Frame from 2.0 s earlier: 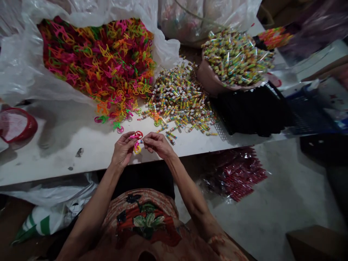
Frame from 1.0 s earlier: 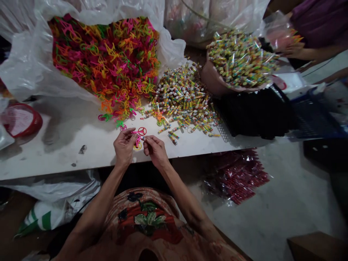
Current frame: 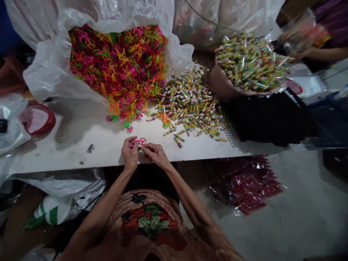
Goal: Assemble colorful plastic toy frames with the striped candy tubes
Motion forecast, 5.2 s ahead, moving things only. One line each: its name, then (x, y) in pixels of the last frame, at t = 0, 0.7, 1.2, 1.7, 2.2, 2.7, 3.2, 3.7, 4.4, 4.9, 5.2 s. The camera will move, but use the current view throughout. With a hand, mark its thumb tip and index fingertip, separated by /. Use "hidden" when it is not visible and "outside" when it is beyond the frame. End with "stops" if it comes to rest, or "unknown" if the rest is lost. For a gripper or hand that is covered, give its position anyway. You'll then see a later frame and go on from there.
pink toy bicycle with red and yellow wheels: (138, 144) (142, 141) (143, 143) (131, 139) (131, 139) (131, 139) (131, 139) (131, 139) (131, 139) (131, 139) hidden
green toy bicycle with pink and yellow wheels: (128, 126) (128, 126) (128, 126) (126, 124) (124, 125) (139, 135) (140, 137) (140, 138) (144, 136) stops
striped candy tube: (168, 133) (168, 133) (168, 133) (166, 129) (155, 133) (145, 134) (144, 138) (145, 141) (152, 135) stops
green toy bicycle with pink wheels: (113, 118) (113, 118) (113, 118) (113, 118) (113, 118) (113, 118) (113, 118) (113, 118) (113, 119) (123, 131) (136, 135)
left hand: (138, 141)/(136, 138) (140, 138)/(137, 135) (140, 139)/(138, 136) (127, 126)/(126, 130) (133, 123)/(128, 124) (140, 128)/(137, 131) (141, 132)/(138, 134) (138, 132)/(137, 135) (115, 121)/(115, 120) (124, 124)/(123, 125) (138, 127)/(136, 128)
right hand: (140, 148)/(140, 151) (141, 144)/(144, 143) (141, 145)/(142, 145) (168, 132)/(163, 131) (152, 133)/(155, 131) (145, 133)/(145, 130) (144, 138)/(144, 135) (140, 143)/(139, 140) (168, 123)/(165, 124) (168, 123)/(164, 123) (171, 121)/(168, 122)

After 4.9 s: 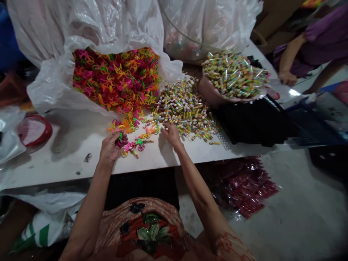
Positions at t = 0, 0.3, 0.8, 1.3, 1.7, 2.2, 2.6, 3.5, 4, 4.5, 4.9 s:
green toy bicycle with pink wheels: (121, 138) (133, 141) (141, 142) (142, 144) (142, 145) (150, 147) stops
striped candy tube: (165, 128) (165, 125) (150, 139) (147, 141) (148, 144) (158, 144) stops
orange toy bicycle: hidden hidden hidden hidden hidden hidden (126, 123) (140, 137) (138, 139) (141, 144) (139, 144)
striped candy tube: hidden hidden hidden hidden hidden hidden (159, 123) (151, 137) (148, 140) stops
left hand: (121, 132)/(121, 132) (135, 134)/(133, 135) (143, 136)/(140, 136) (144, 138)/(140, 138) (145, 139)/(140, 140) (133, 133)/(134, 132) (131, 130)/(134, 124) (144, 136)/(139, 135) (142, 136)/(136, 132) (142, 135)/(143, 141) (142, 135)/(141, 138)
right hand: (163, 129)/(160, 129) (166, 127)/(163, 128) (152, 136)/(154, 136) (148, 138)/(148, 139) (147, 141)/(147, 144) (159, 141)/(158, 139) (160, 124)/(159, 125) (150, 131)/(150, 129) (147, 141)/(148, 138) (143, 143)/(147, 143) (147, 140)/(150, 139)

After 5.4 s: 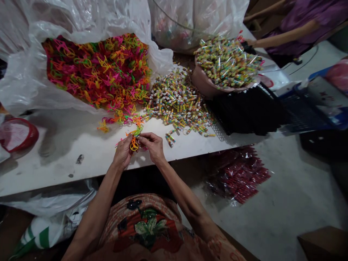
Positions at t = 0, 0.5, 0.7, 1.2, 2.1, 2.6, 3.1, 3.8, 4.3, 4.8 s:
orange toy bicycle: (134, 141) (133, 142) (133, 143) (122, 145) (112, 148) stops
striped candy tube: (140, 140) (138, 141) (138, 141) (127, 143) (120, 153) (120, 153) hidden hidden hidden hidden
yellow-orange toy bicycle: (103, 126) (103, 126) (103, 126) (103, 126) (103, 126) (99, 127) (117, 134) (127, 137) (130, 139) (131, 141)
striped candy tube: hidden hidden hidden hidden (169, 136) (156, 129) (135, 133) (135, 136) (137, 137) (137, 140)
left hand: (133, 132)/(136, 137) (133, 132)/(136, 139) (132, 133)/(133, 141) (122, 133)/(123, 144) (103, 134)/(104, 141) (105, 127)/(104, 124) (126, 136)/(126, 129) (132, 136)/(128, 135) (131, 137)/(129, 139) (132, 137)/(130, 140)
right hand: (138, 137)/(139, 135) (136, 139)/(138, 138) (135, 143)/(136, 141) (124, 145)/(125, 143) (163, 138)/(162, 136) (155, 135)/(154, 131) (133, 136)/(137, 128) (136, 138)/(135, 137) (137, 136)/(135, 136) (137, 139)/(137, 141)

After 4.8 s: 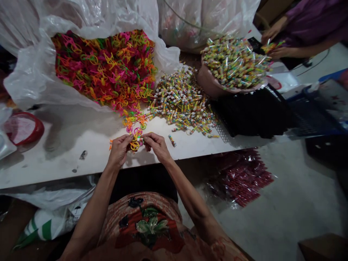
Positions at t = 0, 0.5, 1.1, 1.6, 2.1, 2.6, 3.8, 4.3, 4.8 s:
yellow-orange toy bicycle: (136, 139) (137, 140) (113, 138) stops
yellow toy bicycle with green and pink wheels: hidden hidden hidden (128, 120) (130, 122) (134, 128) (141, 134) stops
striped candy tube: (172, 141) (172, 141) (172, 139) (160, 130) (147, 126) (147, 127) (148, 133) stops
left hand: (136, 135)/(133, 138) (137, 135)/(135, 141) (115, 124)/(110, 120) (132, 117)/(132, 114) (131, 119)/(131, 118) (140, 126)/(136, 125) (143, 134)/(140, 131) stops
right hand: (142, 137)/(141, 139) (140, 139)/(140, 141) (171, 138)/(170, 134) (158, 130)/(159, 126) (144, 125)/(147, 123) (147, 127)/(146, 125) (145, 135)/(146, 134) (147, 135)/(146, 135) (146, 136)/(145, 139)

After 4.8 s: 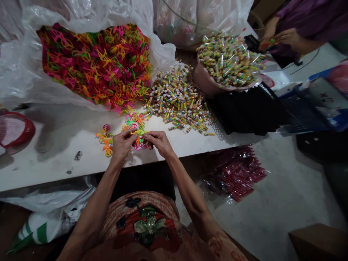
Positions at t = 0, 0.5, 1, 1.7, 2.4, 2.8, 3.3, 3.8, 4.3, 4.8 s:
yellow toy bicycle with green and pink wheels: (137, 133) (129, 139) (124, 139) hidden hidden hidden hidden hidden hidden hidden
striped candy tube: (143, 135) (133, 142) hidden hidden hidden hidden hidden hidden hidden hidden
green toy bicycle with yellow and pink wheels: hidden hidden hidden (127, 120) (138, 132) (138, 132) (137, 135) (135, 137) (127, 139) (133, 147)
striped candy tube: hidden hidden hidden (172, 120) (143, 131) (143, 134) (142, 136) (141, 137) (136, 136) hidden
left hand: (139, 134)/(137, 129) (131, 136)/(128, 133) (120, 127)/(120, 123) (128, 126)/(131, 125) (140, 132)/(139, 128) (139, 133)/(136, 132) (139, 131)/(133, 131) (138, 132)/(133, 134) (125, 131)/(121, 134) (144, 118)/(143, 118)
right hand: (142, 135)/(141, 138) (129, 140)/(131, 147) (154, 126)/(151, 124) (172, 125)/(169, 122) (140, 131)/(140, 129) (143, 133)/(143, 132) (140, 137)/(138, 136) (139, 139)/(136, 139) (141, 134)/(140, 127) (151, 129)/(152, 125)

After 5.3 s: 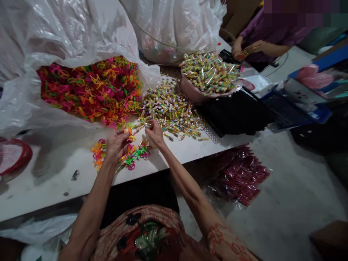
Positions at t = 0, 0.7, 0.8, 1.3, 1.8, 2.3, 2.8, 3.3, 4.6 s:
orange toy bicycle with pale green wheel: (128, 133) (133, 144) (133, 145) (132, 145) (130, 152) (119, 155) hidden hidden hidden
striped candy tube: (148, 125) (139, 144) (139, 144) (137, 146) (136, 150) hidden hidden hidden hidden
left hand: (130, 133)/(125, 131) (133, 143)/(128, 139) (134, 144)/(129, 139) (132, 143)/(128, 139) (131, 151)/(128, 146) (114, 142)/(115, 137) (129, 147)/(131, 143) (129, 154)/(132, 153) (141, 154)/(141, 151)
right hand: (145, 129)/(145, 123) (138, 146)/(134, 145) (139, 146)/(135, 145) (138, 148)/(133, 149) (135, 152)/(128, 150) (149, 142)/(148, 139) (152, 153)/(150, 152) (156, 154)/(154, 155) (156, 152)/(156, 151)

